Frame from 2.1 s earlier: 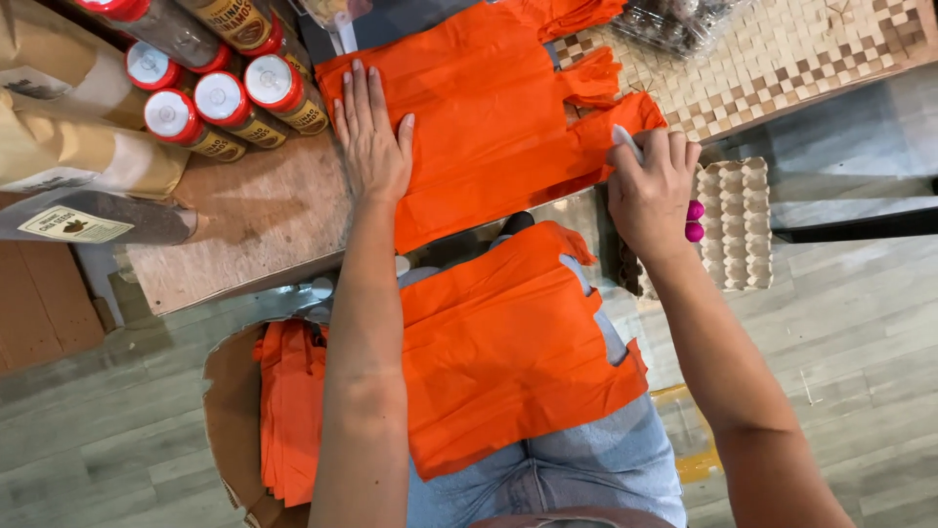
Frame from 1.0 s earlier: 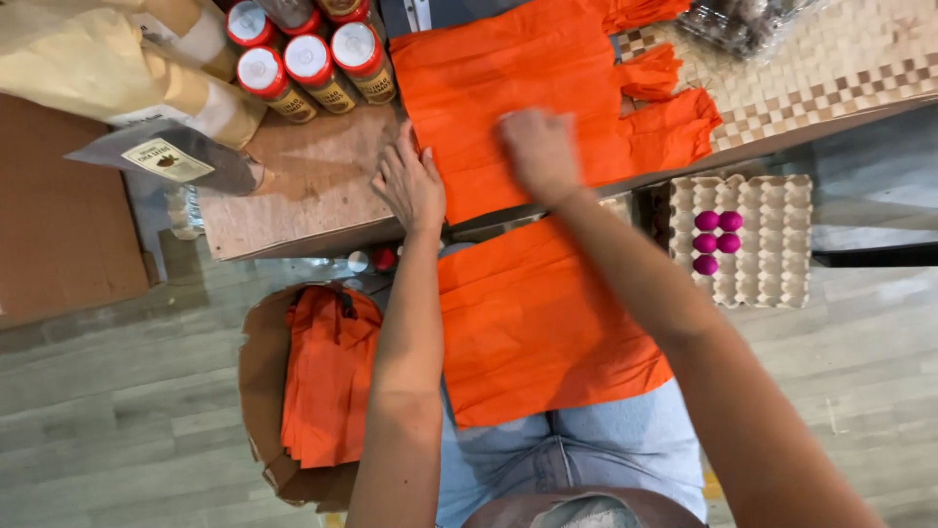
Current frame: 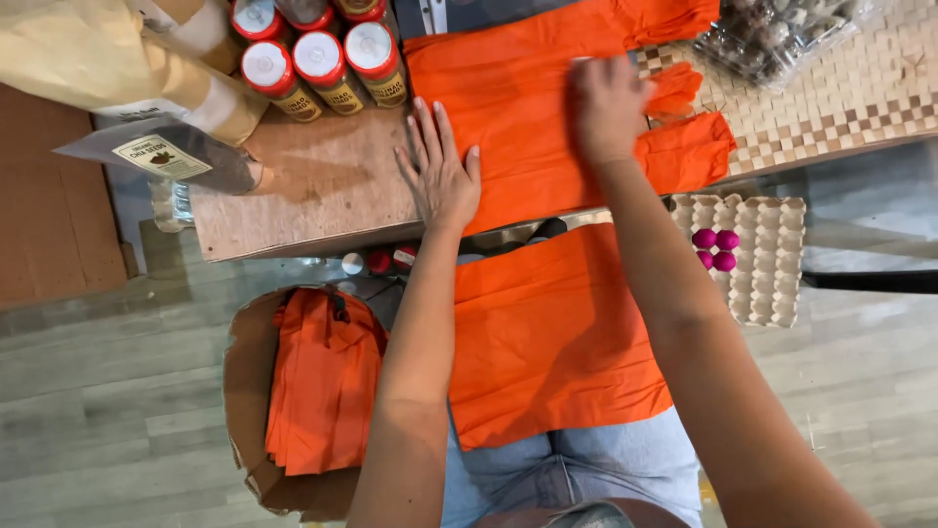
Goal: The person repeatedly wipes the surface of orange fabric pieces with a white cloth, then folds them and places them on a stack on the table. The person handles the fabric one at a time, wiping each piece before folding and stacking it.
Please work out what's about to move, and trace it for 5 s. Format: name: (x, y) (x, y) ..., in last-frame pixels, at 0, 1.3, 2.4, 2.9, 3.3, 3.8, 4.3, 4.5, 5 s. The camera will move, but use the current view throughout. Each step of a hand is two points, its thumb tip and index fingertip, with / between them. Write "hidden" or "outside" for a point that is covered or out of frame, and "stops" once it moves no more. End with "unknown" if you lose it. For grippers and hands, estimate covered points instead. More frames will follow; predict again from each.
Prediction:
white cloth: (583, 67) (532, 61) (477, 63) (603, 75) (652, 270) (495, 371) (605, 315) (519, 363) (600, 354)
orange fabric bag: (545, 334) (545, 334) (545, 334) (545, 334) (545, 334) (546, 332) (539, 349) (543, 361) (549, 358)
left hand: (476, 147)/(437, 105) (478, 147)/(439, 104) (478, 151)/(442, 105) (477, 150)/(439, 106) (429, 265)/(399, 234) (452, 373)/(444, 365) (452, 376)/(449, 373) (454, 409)/(432, 380) (455, 406)/(439, 378)
right hand: (584, 81)/(576, 70) (529, 87)/(512, 60) (486, 84)/(457, 64) (613, 110)/(595, 64) (663, 288)/(638, 265) (463, 398)/(435, 380) (632, 341)/(592, 315) (539, 390)/(503, 363) (622, 375)/(580, 355)

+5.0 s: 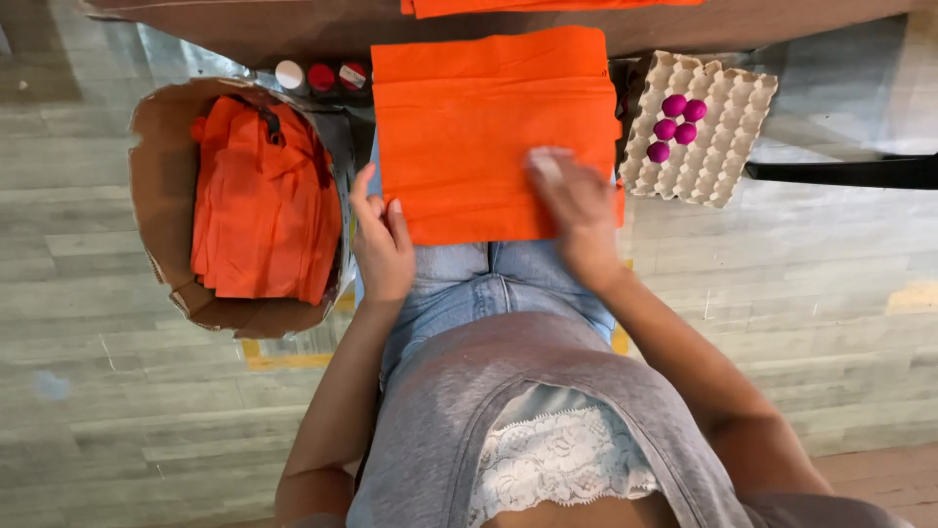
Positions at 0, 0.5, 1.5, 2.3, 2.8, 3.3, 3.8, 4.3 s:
white cloth: (547, 163) (527, 61) (380, 55) (572, 24) (655, 92) (415, 199) (592, 192) (416, 203)
orange fabric bag: (494, 138) (501, 138) (501, 138) (501, 138) (501, 138) (485, 147) (482, 151) (474, 159)
left hand: (387, 205)/(370, 170) (420, 166)/(380, 108) (456, 136)/(412, 86) (461, 131)/(407, 73) (431, 127)/(395, 73) (393, 236)/(367, 192) (397, 230)/(380, 205) (402, 239)/(374, 201)
right hand: (565, 188)/(526, 160) (554, 154)/(538, 80) (415, 88)/(374, 50) (594, 46)/(573, 47) (684, 99)/(667, 67) (394, 243)/(362, 229) (608, 229)/(568, 215) (428, 240)/(405, 221)

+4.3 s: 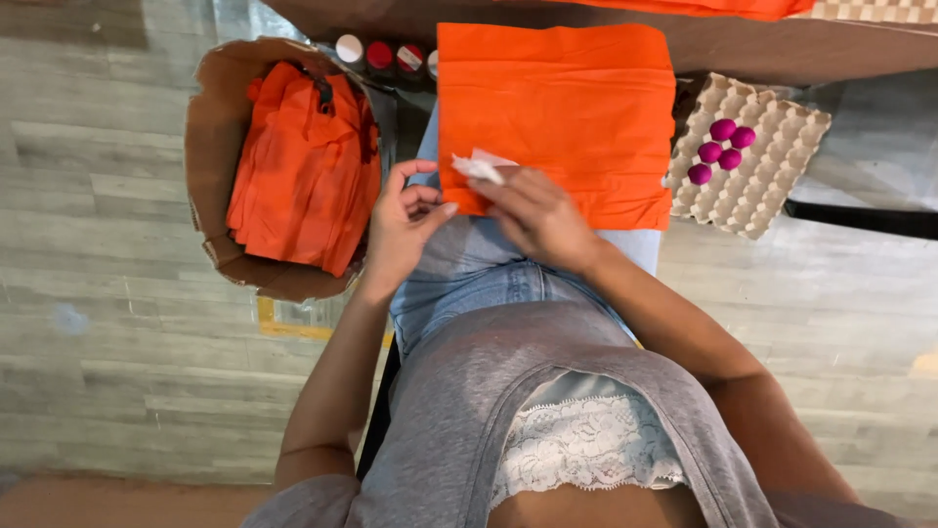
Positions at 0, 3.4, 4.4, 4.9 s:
white cloth: (481, 167) hidden outside outside
orange fabric bag: (554, 123) outside outside outside
left hand: (454, 207)/(432, 165) outside outside outside

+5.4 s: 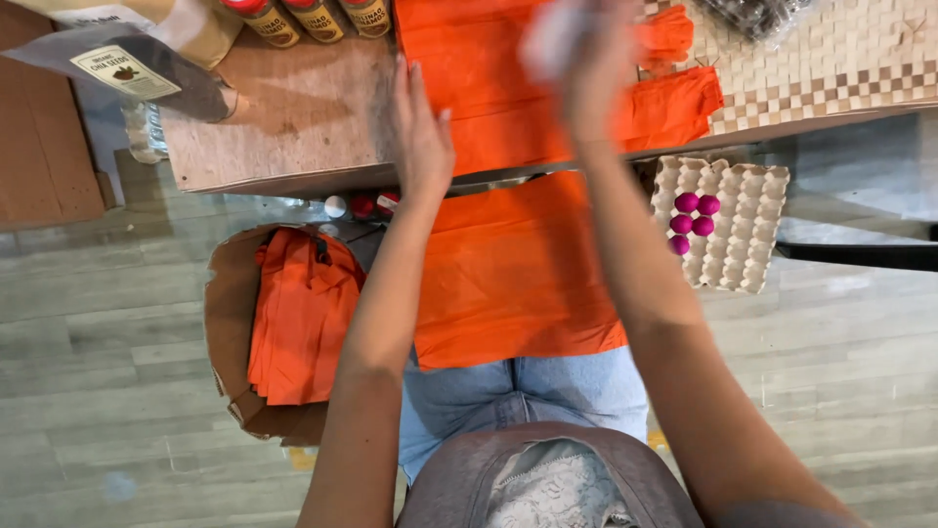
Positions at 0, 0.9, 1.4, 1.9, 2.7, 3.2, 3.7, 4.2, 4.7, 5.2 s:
white cloth: (551, 40) (479, 7) outside hidden hidden hidden hidden (485, 56) (545, 37) (622, 88)
left hand: (444, 112)/(418, 72) (469, 80)/(436, 25) (473, 73)/(434, 19) (475, 70)/(432, 18) (437, 75)/(392, 24) (472, 68)/(439, 22) (470, 66)/(434, 14) (452, 81)/(433, 19) (459, 74)/(434, 18) (462, 68)/(436, 24)
right hand: (591, 30)/(582, 8) (511, 10)/(500, 1) (577, 4)/outside (550, 5)/outside (544, 13)/outside outside (639, 2)/outside (485, 108)/(460, 79) (535, 68)/(522, 38) (661, 143)/(608, 96)

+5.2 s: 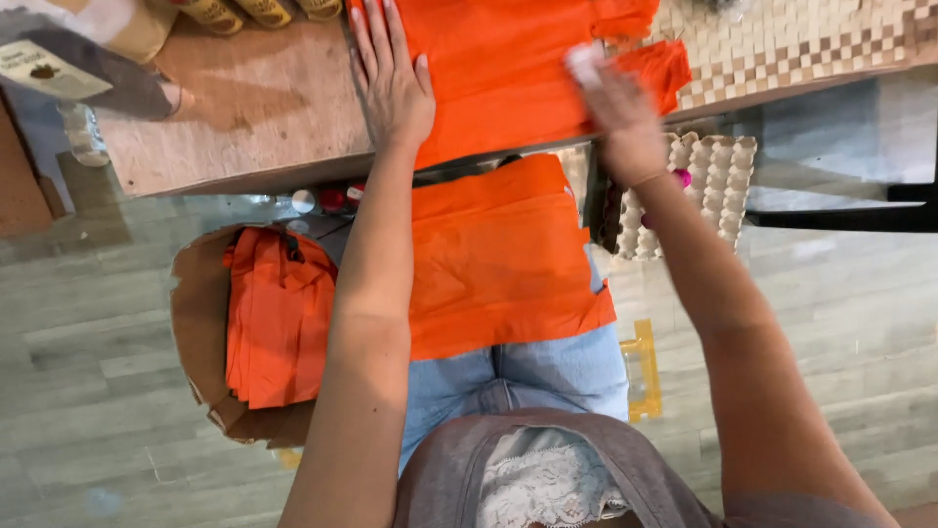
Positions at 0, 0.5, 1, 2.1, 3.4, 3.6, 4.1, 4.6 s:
white cloth: (586, 63) (505, 206) (387, 334) (393, 358) (506, 190) (548, 176) (420, 310) (548, 262)
orange fabric bag: (495, 261) (495, 261) (485, 264) (483, 292) (483, 365) stops
left hand: (419, 49)/(387, 2) (370, 254)/(340, 239) (408, 352)/(382, 329) (423, 372)/(388, 346) (432, 323)/(388, 290) stops
right hand: (629, 119)/(573, 72) (535, 228)/(512, 199) (402, 351)/(386, 335) (397, 364)/(390, 342) (529, 173)/(526, 167) (552, 151)/(569, 181) (444, 295)/(425, 271) (572, 248)/(570, 240)

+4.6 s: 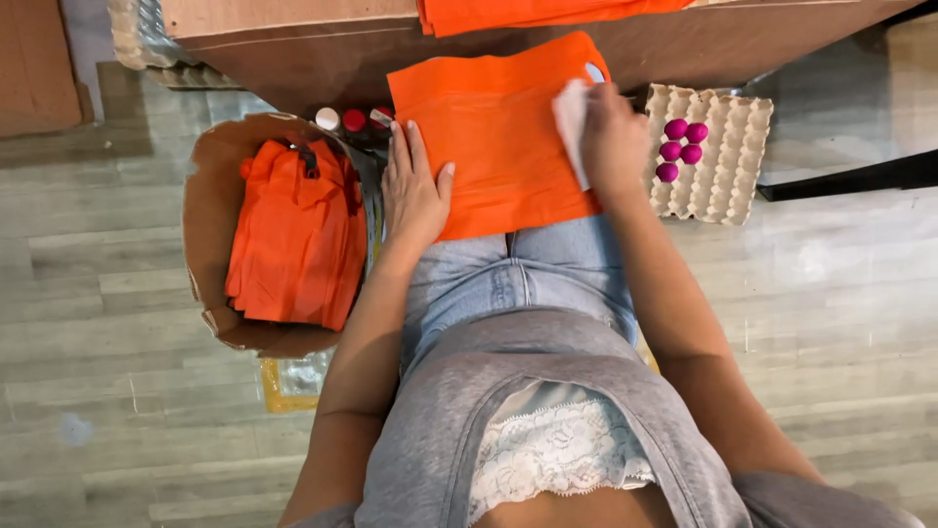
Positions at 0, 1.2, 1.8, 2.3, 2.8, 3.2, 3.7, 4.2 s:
white cloth: (572, 125) (635, 160) (409, 104) (509, 63) (601, 53) (495, 113) (589, 160) (676, 230)
left hand: (449, 165)/(409, 124) (449, 163)/(409, 121) (460, 155)/(430, 118) (463, 149)/(423, 102) (463, 146)/(423, 100) (462, 144)/(425, 100) (465, 145)/(424, 99) (448, 247)/(443, 199)
right hand: (596, 107)/(595, 99) (667, 146)/(654, 135) (388, 105)/(392, 91) (499, 56)/(524, 58) (613, 73)/(612, 80) (541, 89)/(532, 78) (604, 147)/(610, 141) (677, 203)/(671, 165)

